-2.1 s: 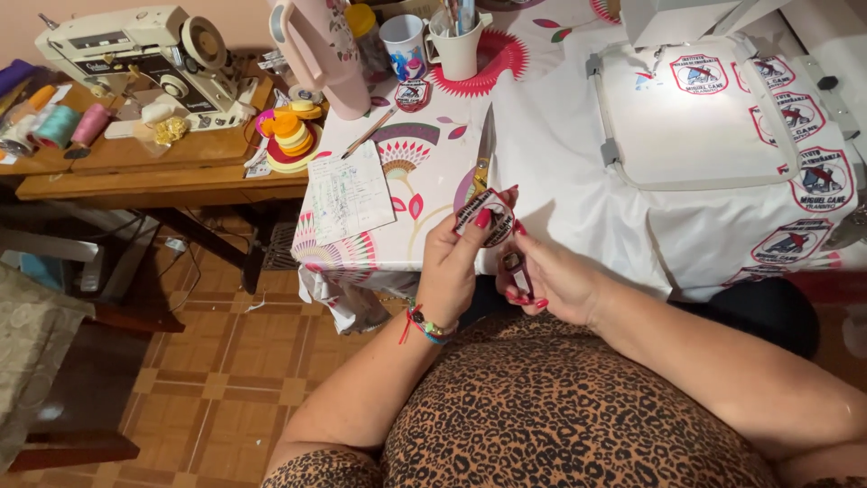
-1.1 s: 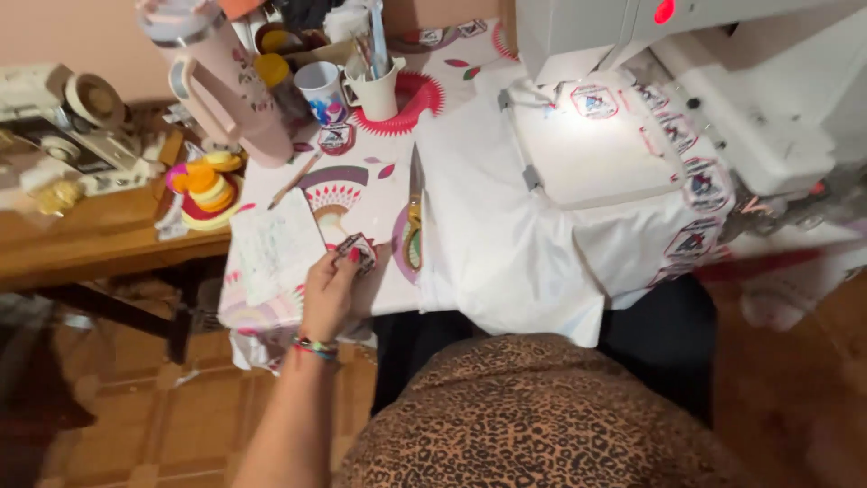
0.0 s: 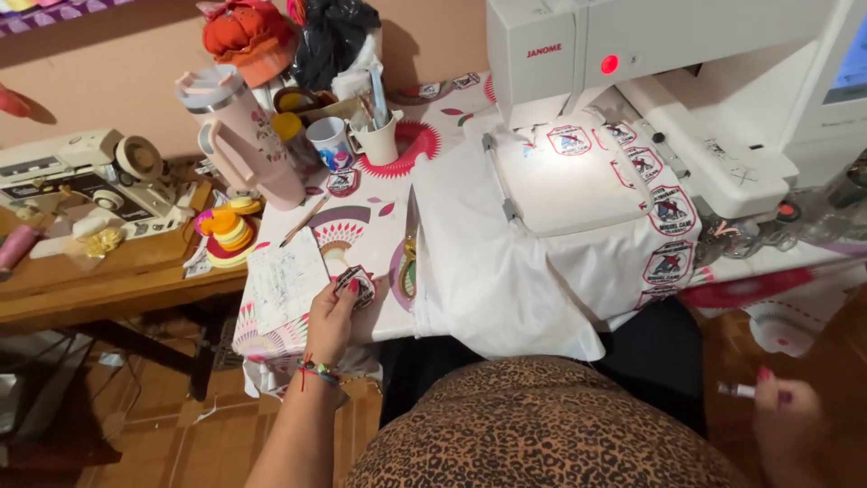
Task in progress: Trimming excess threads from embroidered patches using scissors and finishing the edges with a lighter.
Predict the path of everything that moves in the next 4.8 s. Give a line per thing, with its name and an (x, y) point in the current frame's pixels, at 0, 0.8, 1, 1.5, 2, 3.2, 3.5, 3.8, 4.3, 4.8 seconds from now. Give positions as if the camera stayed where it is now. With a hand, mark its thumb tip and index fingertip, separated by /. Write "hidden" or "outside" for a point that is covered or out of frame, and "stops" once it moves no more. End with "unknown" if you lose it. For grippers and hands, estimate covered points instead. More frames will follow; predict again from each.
purple lighter: (752, 393) (729, 352) (702, 392) (706, 370) (712, 366) (674, 345) (626, 358) (658, 408) hidden hidden
left hand: (352, 285)/(345, 307) (351, 286)/(348, 306) (354, 287)/(360, 294) (353, 287)/(361, 287) (354, 288)/(358, 283) (356, 294)/(364, 288) (358, 290)/(365, 292) (357, 291)/(366, 294) (360, 296)/(369, 293) (365, 294)/(374, 300)
right hand: (763, 373)/(767, 391) (733, 349)/(743, 355) (711, 388)/(720, 395) (692, 371)/(700, 381) (696, 356)/(702, 366) (663, 352)/(660, 343) (626, 363)/(625, 348) (655, 402)/(641, 392) (654, 461)/(624, 476) (628, 481)/outside

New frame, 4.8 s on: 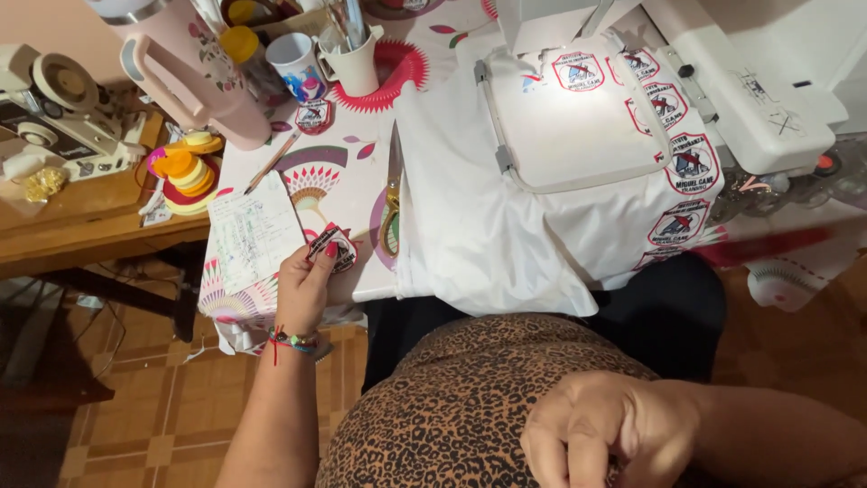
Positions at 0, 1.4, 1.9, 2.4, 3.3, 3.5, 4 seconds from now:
embroidered patch: (332, 249) (332, 250) (333, 251) (402, 246) (447, 266) (453, 269) (450, 273)
purple lighter: hidden (606, 472) (516, 354) (474, 298) (484, 308) (470, 316) (472, 314)
left hand: (332, 249)/(344, 254) (333, 249)/(344, 259) (333, 249)/(344, 259) (401, 247)/(412, 246) (441, 264)/(461, 267) (448, 266)/(468, 275) (449, 266)/(469, 282)
right hand: outside outside outside (478, 313)/(468, 314) (470, 282)/(479, 312) (460, 294)/(473, 323) (464, 290)/(476, 318)

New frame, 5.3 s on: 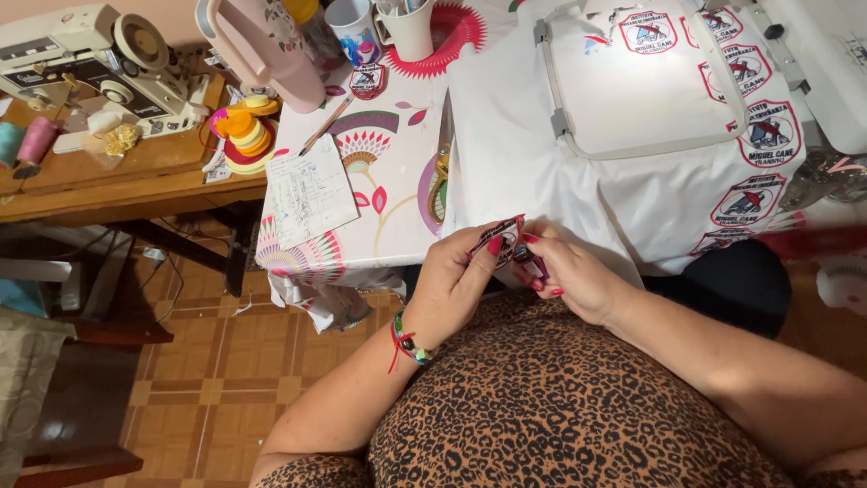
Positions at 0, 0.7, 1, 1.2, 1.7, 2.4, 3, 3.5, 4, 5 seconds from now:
embroidered patch: (500, 241) (420, 230) (339, 230) (300, 230) (369, 226) (365, 183) (362, 72) hidden hidden hidden
purple lighter: (532, 264) (462, 275) (396, 189) (370, 169) (357, 184) stops
stack of embroidered patches: (367, 81) (367, 81) (367, 81) (367, 81) (367, 81) (367, 81) (367, 81) (366, 74) (369, 67) (423, 225)
left hand: (503, 230)/(505, 270) (415, 220)/(440, 213) (326, 224)/(340, 212) (291, 227)/(307, 219) (356, 226)/(371, 237) (354, 173)/(357, 186) (341, 64)/(344, 73) (379, 72)/(336, 73) (382, 78)/(337, 64) (418, 230)/(405, 194)
right hand: (529, 241)/(520, 242) (455, 269)/(444, 274) (401, 203)/(395, 184) (383, 181)/(376, 161) (387, 237)/(398, 247) (496, 303)/(462, 283) (709, 294)/(696, 289) (686, 293)/(677, 286) (684, 284)/(672, 282) (443, 244)/(448, 218)

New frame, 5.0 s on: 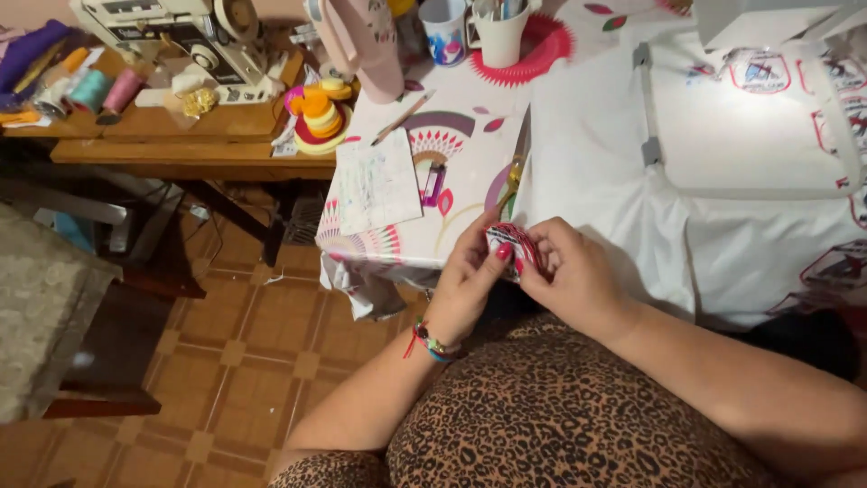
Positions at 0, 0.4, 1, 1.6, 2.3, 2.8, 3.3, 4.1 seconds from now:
stack of embroidered patches: (512, 248) (506, 298) (512, 297) (507, 298) (503, 294) (502, 295) (518, 296) (525, 291)
left hand: (504, 251)/(492, 211) (533, 288)/(535, 257) (538, 295)/(539, 271) (537, 291)/(536, 271) (532, 286)/(533, 265) (532, 282)/(536, 260) (514, 307)/(508, 238) (517, 312)/(527, 262)
right hand: (521, 268)/(531, 242) (513, 337)/(507, 257) (525, 332)/(523, 263) (531, 322)/(516, 257) (516, 321)/(508, 251) (513, 325)/(504, 250) (507, 326)/(521, 266) (528, 298)/(531, 293)

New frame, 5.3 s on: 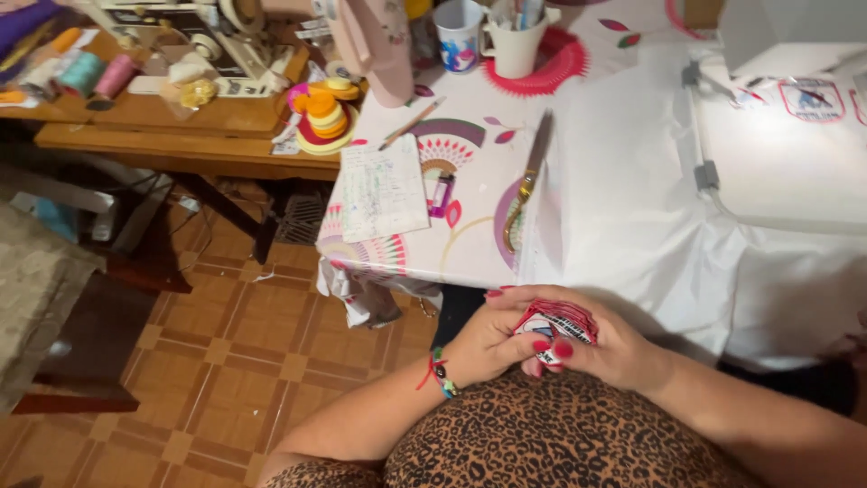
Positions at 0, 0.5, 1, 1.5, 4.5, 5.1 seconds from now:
stack of embroidered patches: (557, 329) (562, 322) (543, 305) (522, 306) (481, 141) (343, 221)
clear plastic container: hidden hidden hidden hidden outside (469, 241)
left hand: (551, 340)/(539, 364) (548, 345)/(568, 308) (531, 326)/(534, 319) (516, 299)/(522, 293) (478, 130)/(471, 145) (331, 206)/(350, 214)
right hand: (549, 336)/(507, 282) (549, 315)/(518, 317) (547, 318)/(548, 277) (535, 316)/(548, 313) outside (492, 275)/(496, 257)

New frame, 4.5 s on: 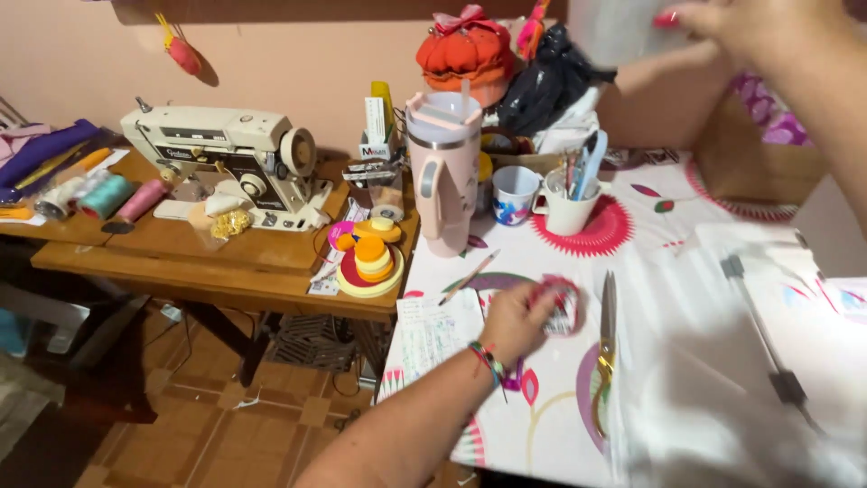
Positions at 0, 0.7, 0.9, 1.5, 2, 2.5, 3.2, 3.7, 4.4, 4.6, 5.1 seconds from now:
stack of embroidered patches: (558, 306) (433, 412) (466, 459) outside (472, 462) (454, 367) outside outside outside outside outside
clear plastic container: (630, 30) (569, 431) (552, 435) (562, 435) (555, 428) (555, 428) (543, 432) (544, 430) (544, 436) stops
red heart pincushion: hidden (604, 382) (582, 391) (581, 397) (599, 356) (536, 316) stops
blue fabric bow: hidden (558, 443) (530, 446) (537, 447) (493, 412) (474, 360) (457, 365) stops
blue fabric bow: hidden (574, 360) (555, 369) (571, 399) (571, 399) (571, 399) (557, 371) (560, 368) hidden hidden hidden
left hand: (555, 295)/(545, 308) (422, 396)/(437, 401) (447, 449)/(475, 441) outside (455, 453)/(481, 435) (457, 339)/(427, 369) outside/(504, 487) outside outside/(503, 487) outside/(503, 487) outside/(499, 486)
right hand: (720, 32)/(742, 24) outside/(618, 464) outside/(586, 463) (586, 451)/(567, 364) (611, 394)/(588, 330) (535, 333)/(535, 277) (550, 447)/(530, 429) (550, 414)/(524, 403) (528, 418)/(497, 407) (531, 419)/(498, 405) (529, 416)/(505, 403)

